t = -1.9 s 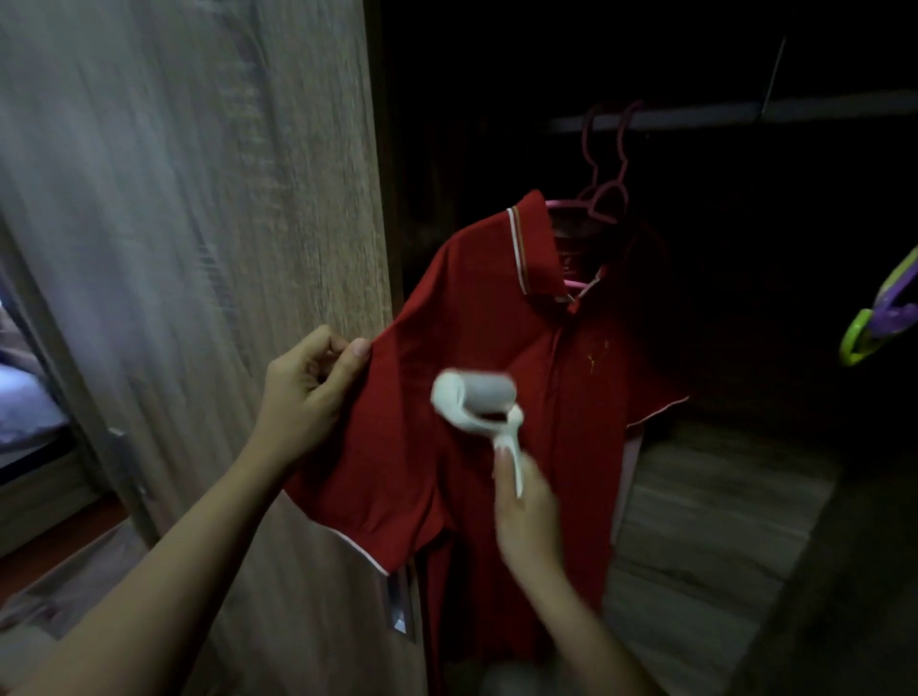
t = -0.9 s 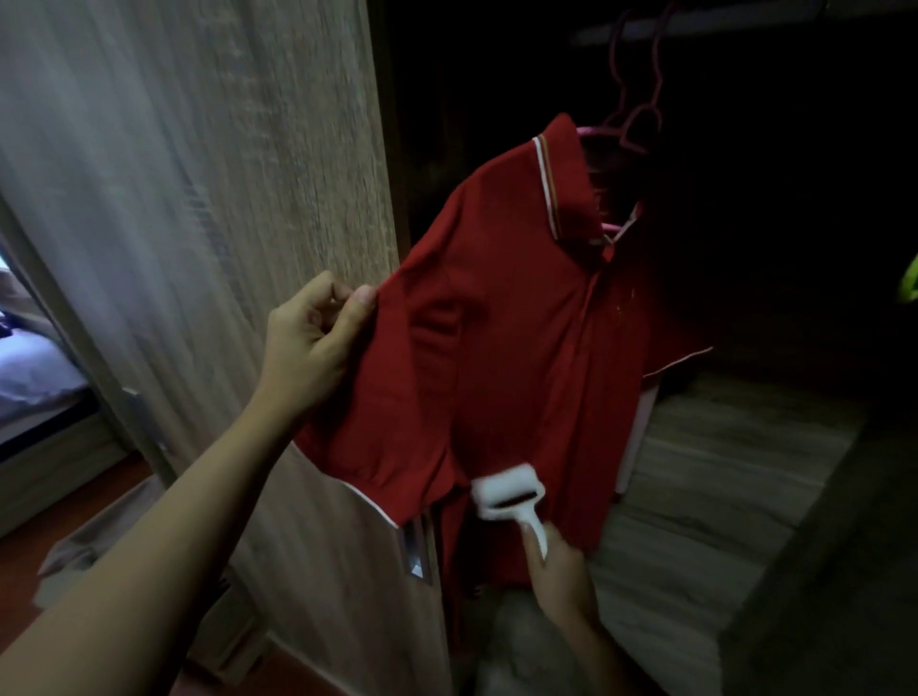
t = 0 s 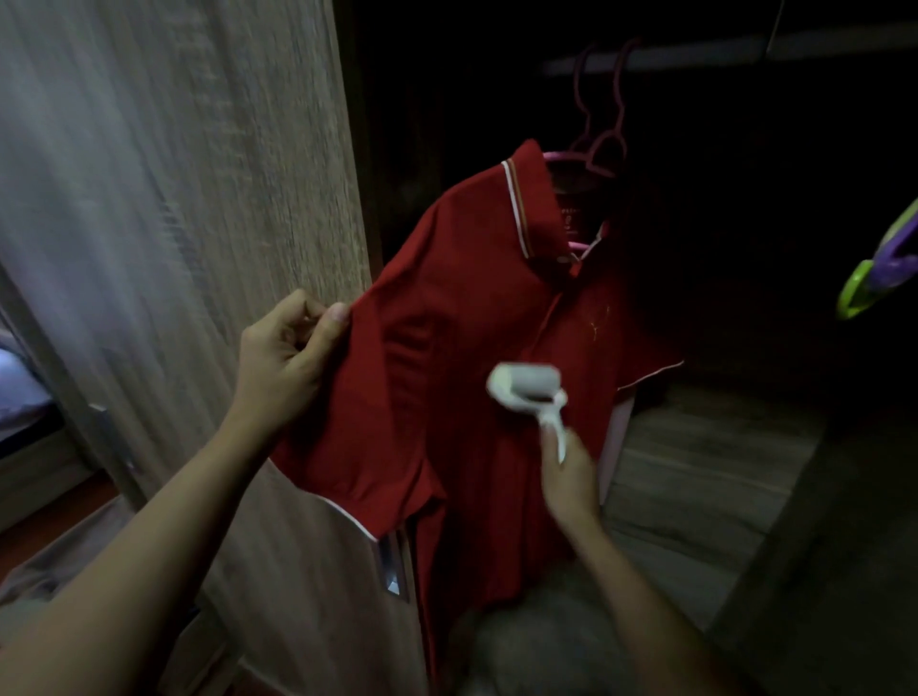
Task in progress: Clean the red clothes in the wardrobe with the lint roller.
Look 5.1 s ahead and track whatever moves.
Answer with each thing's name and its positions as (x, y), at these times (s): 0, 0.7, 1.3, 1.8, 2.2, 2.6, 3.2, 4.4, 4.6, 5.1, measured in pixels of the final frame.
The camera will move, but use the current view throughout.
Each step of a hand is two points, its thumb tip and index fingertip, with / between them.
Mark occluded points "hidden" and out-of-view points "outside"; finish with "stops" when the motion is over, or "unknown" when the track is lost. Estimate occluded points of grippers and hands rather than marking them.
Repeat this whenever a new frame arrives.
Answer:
white lint roller: (531, 395) (535, 431) (514, 496) (505, 350) (482, 427) (487, 352) (618, 437) hidden hidden hidden
red polo shirt with white trim: (480, 373) (480, 375) (478, 381) (477, 387) (485, 377) (478, 394) (546, 427) hidden hidden hidden
left hand: (338, 303)/(328, 339) (338, 305)/(322, 341) (337, 308)/(323, 340) (338, 306)/(323, 340) (337, 306)/(324, 340) (352, 324)/(341, 356) (524, 510)/(498, 517) unknown
right hand: (555, 412)/(545, 431) (551, 447)/(548, 478) (527, 507)/(514, 528) (523, 400)/(509, 424) (502, 442)/(494, 459) (521, 400)/(504, 424) (652, 501)/(620, 515) unknown

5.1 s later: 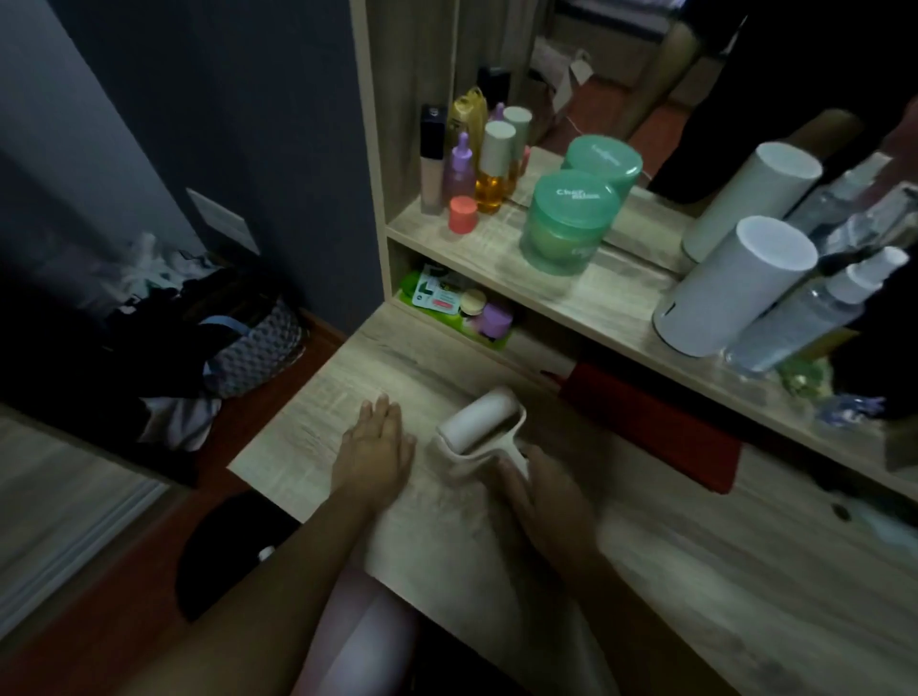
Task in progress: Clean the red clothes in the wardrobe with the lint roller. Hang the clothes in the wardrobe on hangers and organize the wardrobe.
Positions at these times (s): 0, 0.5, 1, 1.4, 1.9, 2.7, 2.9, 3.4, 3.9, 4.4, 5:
white lint roller: (483, 433) (455, 425) hidden hidden hidden hidden hidden hidden hidden hidden hidden
left hand: (414, 432)/(392, 402) (298, 351)/(273, 310) unknown
right hand: (501, 462)/(512, 444) (402, 382)/(427, 381) unknown

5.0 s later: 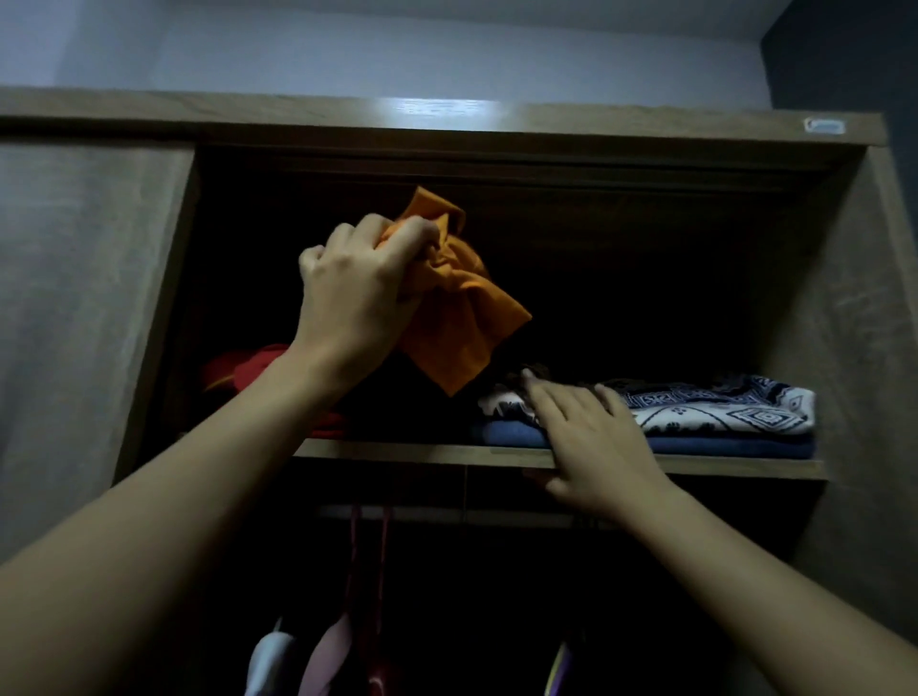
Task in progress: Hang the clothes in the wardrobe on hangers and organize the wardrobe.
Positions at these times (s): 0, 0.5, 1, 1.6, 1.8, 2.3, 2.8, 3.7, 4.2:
orange T-shirt: (445, 294) (298, 568) outside outside outside hidden hidden outside outside
left hand: (436, 275)/(427, 228) (258, 558)/(280, 439) outside outside outside outside outside outside outside
right hand: (523, 480)/(523, 365) outside/(410, 408) outside outside outside outside outside outside outside

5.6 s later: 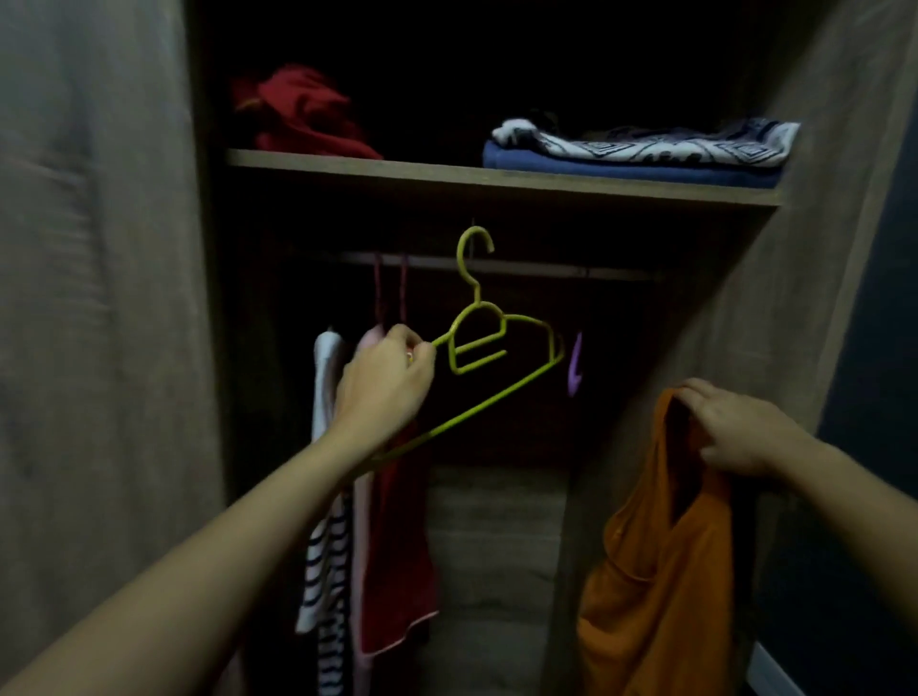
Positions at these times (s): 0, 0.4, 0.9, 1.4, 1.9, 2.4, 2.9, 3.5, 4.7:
orange T-shirt: (663, 574) (605, 636) outside outside outside outside (384, 690) (339, 674) (468, 575)
green plastic hanger: (466, 366) (417, 457) (483, 467) (442, 444) (558, 477) (577, 511) (437, 452) (377, 454) (517, 407)
left hand: (422, 334)/(422, 339) (330, 431)/(352, 442) (371, 455)/(383, 461) (471, 664)/(469, 593) (382, 648)/(388, 630) (353, 568)/(352, 580) (295, 465)/(294, 422) (269, 471)/(309, 436) (463, 404)/(458, 392)
right hand: (695, 445)/(669, 382) (636, 455)/(620, 424) (518, 418)/(522, 388) (482, 372)/(480, 355) (613, 441)/(597, 418) (629, 502)/(607, 494) (614, 517)/(598, 513) (537, 469)/(520, 477) (491, 413)/(486, 426)

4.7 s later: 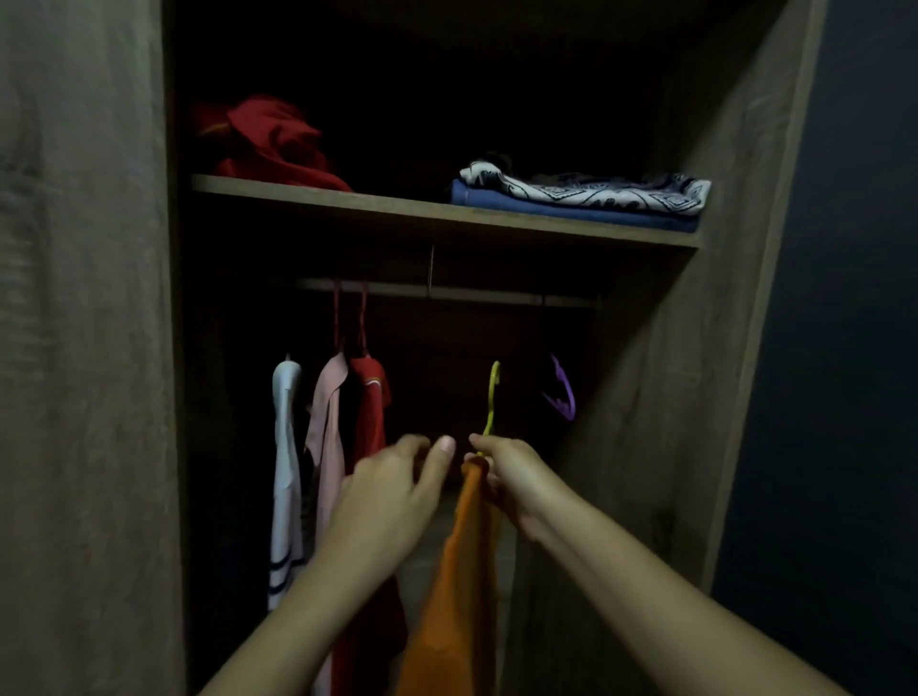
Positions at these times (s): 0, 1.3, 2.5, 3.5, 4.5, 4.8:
red polo shirt with white trim: (370, 423) (409, 451) outside stops
orange T-shirt: (456, 603) (474, 476) (462, 585) stops
green plastic hanger: (488, 431) (463, 333) stops
red collared shirt with orange trim: (270, 145) (270, 145) (348, 155) (474, 450) outside outside
left hand: (446, 431)/(435, 419) (403, 395)/(381, 344) (351, 166)/(329, 105) (382, 404)/(382, 326) (622, 442)/(629, 410) (642, 459)/(672, 428)
right hand: (466, 438)/(459, 451) (457, 358)/(457, 352) (434, 245)/(441, 164) (514, 372)/(521, 306) (672, 549)/(661, 499) (679, 662)/(708, 563)

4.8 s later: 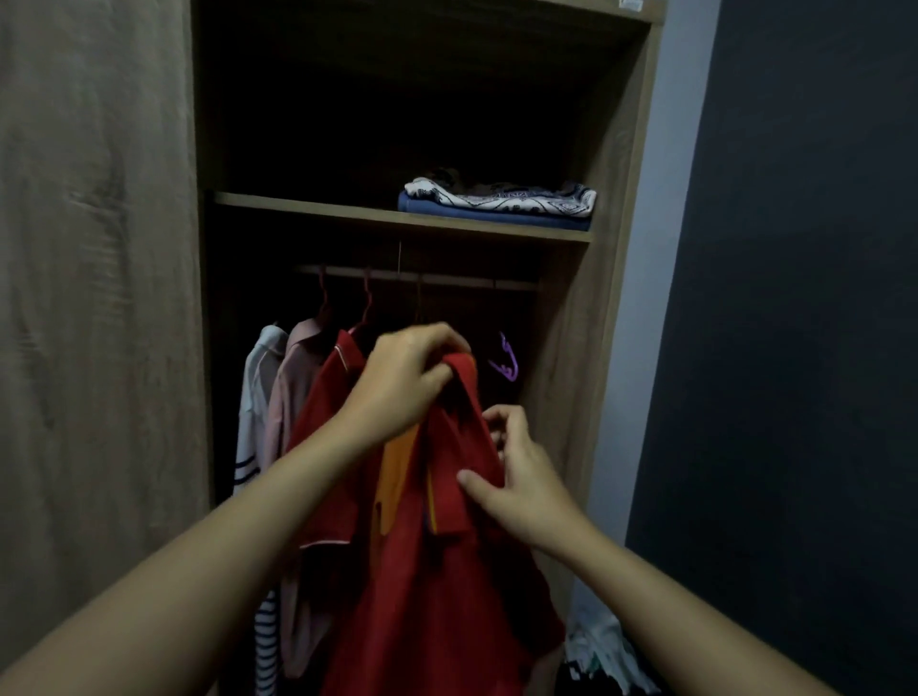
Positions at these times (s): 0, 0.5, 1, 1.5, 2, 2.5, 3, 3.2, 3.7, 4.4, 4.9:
red collared shirt with orange trim: (445, 574) (434, 543) (460, 550) (512, 478) (539, 444) (541, 459) (537, 508) (537, 545) (559, 576) (602, 606) (563, 690)
purple plastic hanger: (506, 359) (506, 359) (506, 359) (506, 359) (517, 366) (486, 352) (411, 375) (409, 404) (470, 471) (498, 420) (544, 538)
left hand: (445, 362)/(466, 347) (378, 340)/(406, 316) (373, 422)/(406, 385) (489, 366)/(495, 351) (522, 337)/(522, 340) (489, 344)/(500, 328) (396, 378)/(395, 398) (363, 412)/(366, 421) (424, 465)/(425, 477) (499, 619)/(520, 563) (408, 557)/(438, 508)
right hand: (458, 468)/(479, 419) (561, 433)/(553, 417) (555, 411)/(531, 398) (563, 358)/(560, 356) (558, 371)/(559, 361) (560, 369)/(559, 356) (559, 407)/(549, 390) (564, 437)/(556, 396) (509, 447)/(495, 406) (531, 402)/(570, 409) (571, 520)/(609, 536)

